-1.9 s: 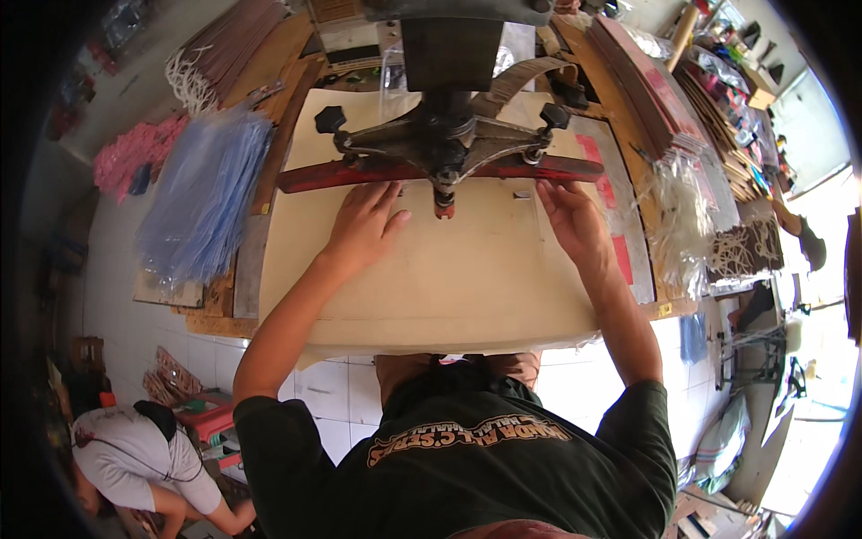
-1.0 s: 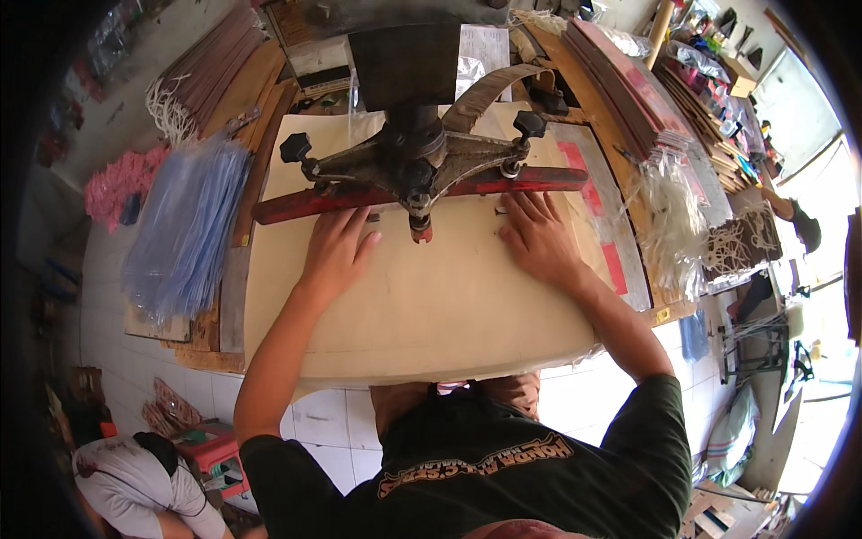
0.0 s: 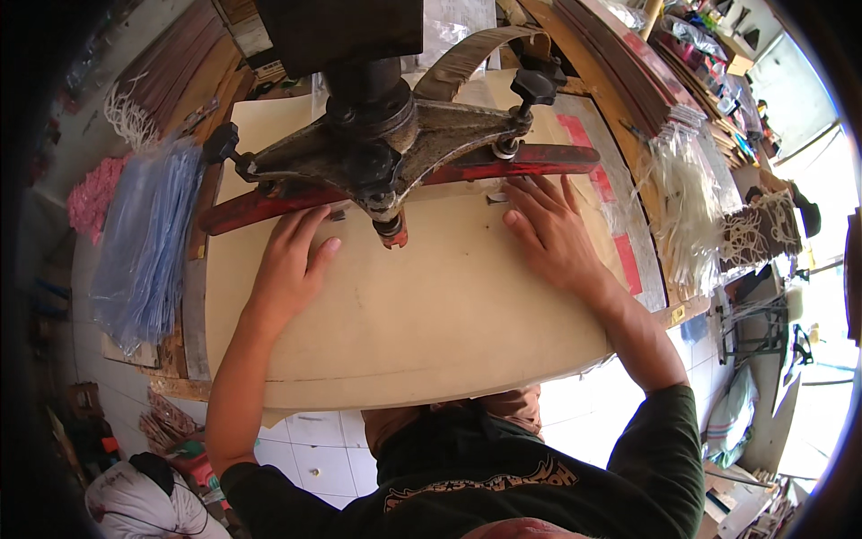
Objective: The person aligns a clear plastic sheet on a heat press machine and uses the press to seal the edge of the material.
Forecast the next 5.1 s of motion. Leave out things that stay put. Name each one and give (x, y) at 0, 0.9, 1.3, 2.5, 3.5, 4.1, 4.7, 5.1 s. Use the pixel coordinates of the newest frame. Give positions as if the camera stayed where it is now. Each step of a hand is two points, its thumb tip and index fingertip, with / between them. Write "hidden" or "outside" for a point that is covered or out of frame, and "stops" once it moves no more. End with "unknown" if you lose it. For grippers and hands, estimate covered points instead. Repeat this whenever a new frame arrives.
left hand: (331, 241)/(322, 207) (329, 241)/(323, 212) (333, 244)/(326, 215) (333, 253)/(324, 212) (340, 255)/(323, 210) (333, 257)/(321, 212) stops
right hand: (511, 215)/(512, 185) (516, 219)/(515, 185) (519, 219)/(516, 185) (516, 228)/(517, 183) stops

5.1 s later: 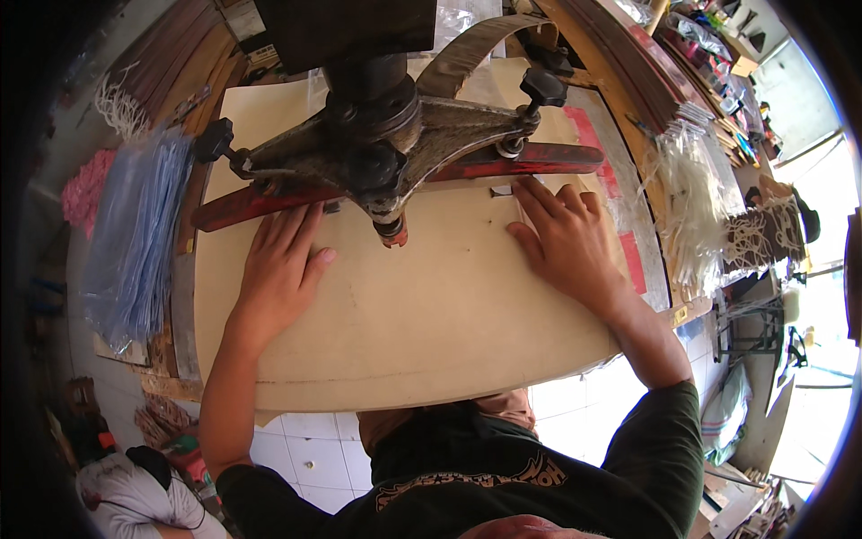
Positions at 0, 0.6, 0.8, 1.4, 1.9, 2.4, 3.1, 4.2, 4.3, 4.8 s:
left hand: (325, 252)/(316, 202) (327, 253)/(314, 204) (325, 253)/(315, 205) (332, 251)/(316, 204) (334, 249)/(315, 202) (334, 249)/(316, 201) (334, 244)/(316, 197) (354, 358)/(347, 307) (347, 362)/(345, 311) (377, 482)/(360, 395)

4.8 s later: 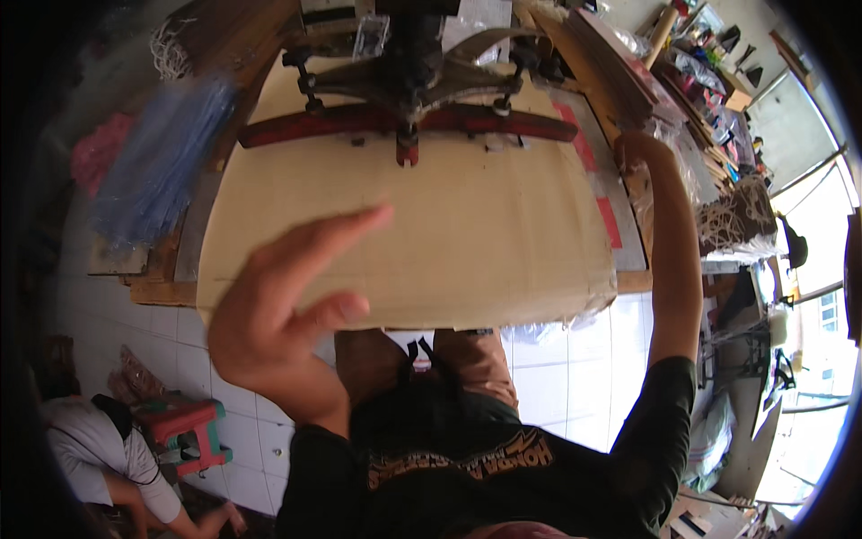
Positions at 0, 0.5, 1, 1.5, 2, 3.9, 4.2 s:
clear plastic strip: hidden hidden (662, 121) (463, 236) (412, 229) (502, 265) (500, 264)
left hand: (354, 318)/(359, 218) (456, 319)/(469, 291) (441, 306)/(463, 259) (426, 227)/(441, 193) (346, 225)/(355, 217) (459, 299)/(486, 305) (447, 261)/(477, 224)
right hand: (619, 165)/(612, 156) (625, 178)/(619, 161) (678, 79)/(670, 76) (464, 205)/(453, 215) (465, 245)/(445, 234) (527, 230)/(501, 227) (529, 275)/(500, 272)

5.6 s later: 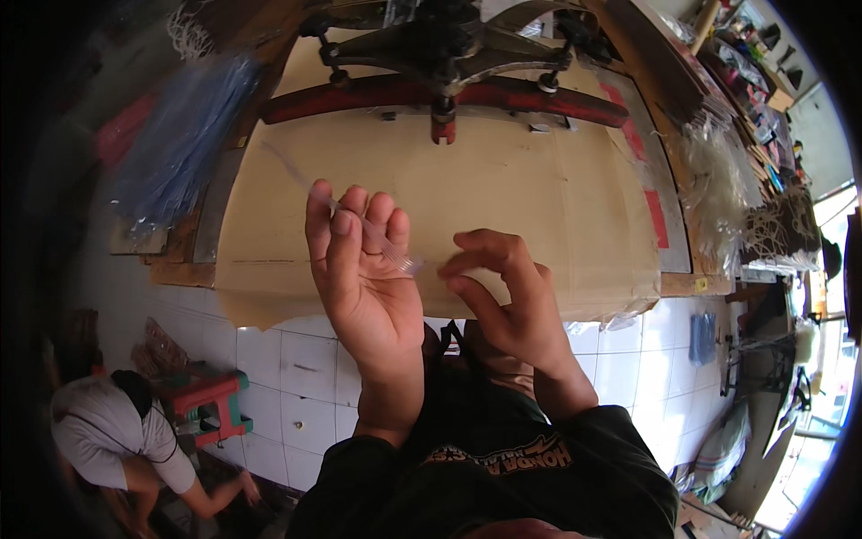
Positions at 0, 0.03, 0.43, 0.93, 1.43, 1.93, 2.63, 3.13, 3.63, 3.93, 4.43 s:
clear plastic strip: (370, 232) (361, 234) (361, 274) (452, 295) (409, 273) (406, 267) (417, 252) (491, 235) (472, 185) (486, 175) (496, 171)
left hand: (336, 230)/(315, 183) (321, 231)/(300, 186) (317, 250)/(306, 200) (307, 243)/(309, 218) (319, 234)/(331, 226) (316, 228)/(339, 200) (335, 215)/(363, 186) (448, 168)/(511, 137) (324, 71)/(356, 42) (329, 111)/(350, 76) (371, 121)/(389, 114)
right hand: (456, 298)/(462, 238) (453, 300)/(457, 242) (421, 294)/(416, 262) (547, 337)/(524, 339) (681, 185)/(679, 175) (735, 150)/(728, 145) (770, 125)/(780, 129) (503, 251)/(491, 216) (560, 261)/(548, 259) (629, 258)/(615, 235) (633, 171)/(613, 148)

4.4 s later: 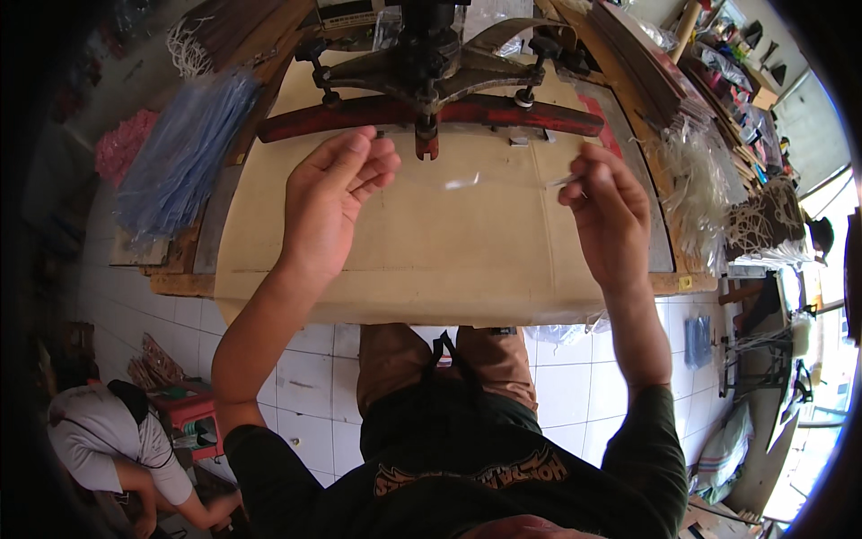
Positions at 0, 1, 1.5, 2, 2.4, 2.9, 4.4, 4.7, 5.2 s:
clear plastic strip: (469, 182) (451, 198) (447, 148) (452, 162) (446, 188) stops
left hand: (355, 142)/(371, 135) (395, 157)/(395, 158) (357, 132)/(365, 138) (362, 136)/(369, 132) (391, 148)/(390, 138) (402, 154)/(399, 139) (408, 178)/(409, 161) (400, 187)/(409, 158) (401, 185)/(407, 152)
right hand: (598, 173)/(578, 153) (512, 147)/(513, 149) (547, 123)/(542, 124) (533, 129)/(530, 132) (500, 149)/(499, 152) (495, 149)/(494, 137) (483, 175)/(488, 140) stops

